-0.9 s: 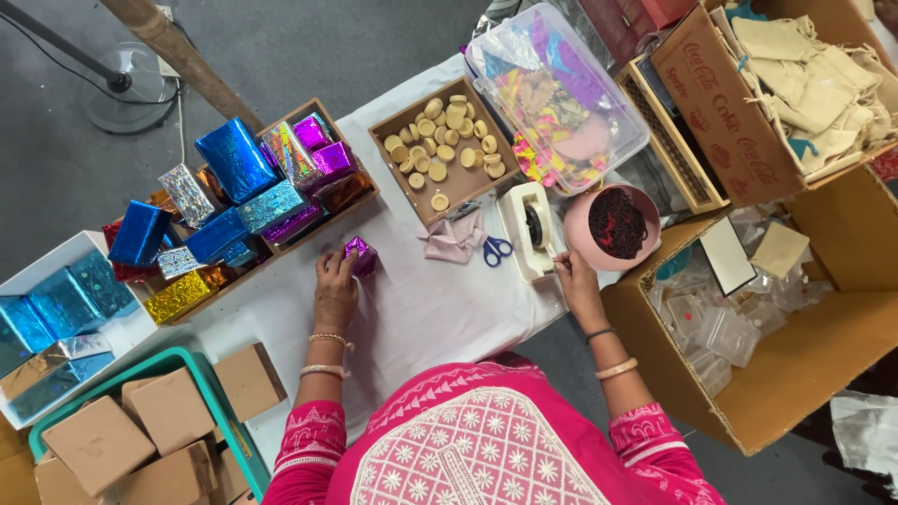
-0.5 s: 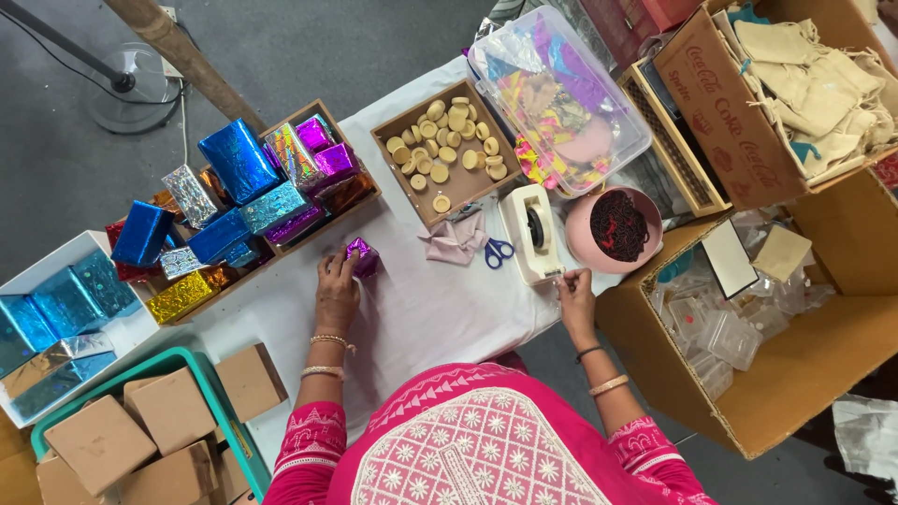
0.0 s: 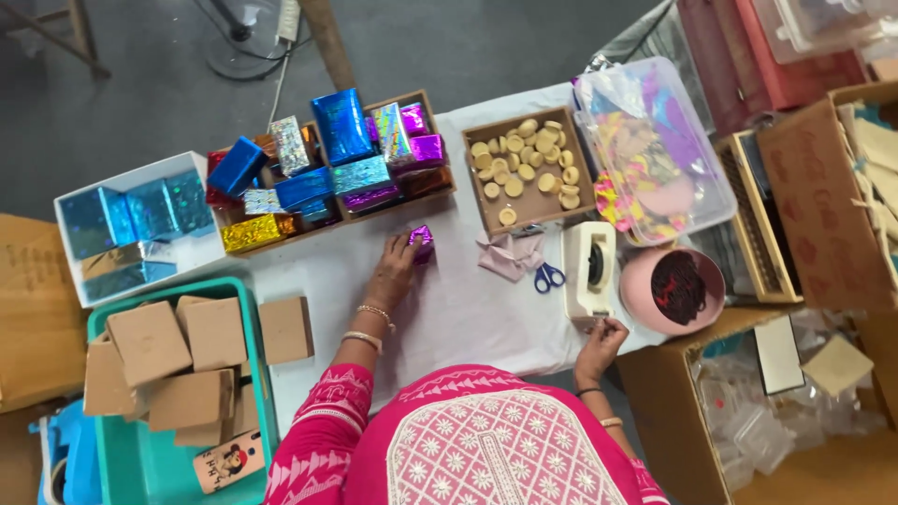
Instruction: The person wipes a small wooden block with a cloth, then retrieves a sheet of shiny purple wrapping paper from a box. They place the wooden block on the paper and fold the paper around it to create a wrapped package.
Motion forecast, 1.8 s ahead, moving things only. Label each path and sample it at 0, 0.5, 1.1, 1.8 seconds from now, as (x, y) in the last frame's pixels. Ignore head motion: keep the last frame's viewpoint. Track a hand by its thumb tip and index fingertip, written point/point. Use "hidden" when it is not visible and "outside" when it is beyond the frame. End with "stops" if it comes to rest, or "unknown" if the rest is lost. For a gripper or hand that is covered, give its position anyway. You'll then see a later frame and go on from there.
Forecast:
strip of clear adhesive tape: (599, 321) (600, 321) (478, 247) hidden
right hand: (600, 319)/(606, 319) (598, 322)/(601, 323) (478, 264)/(481, 264) (418, 236)/(424, 230)

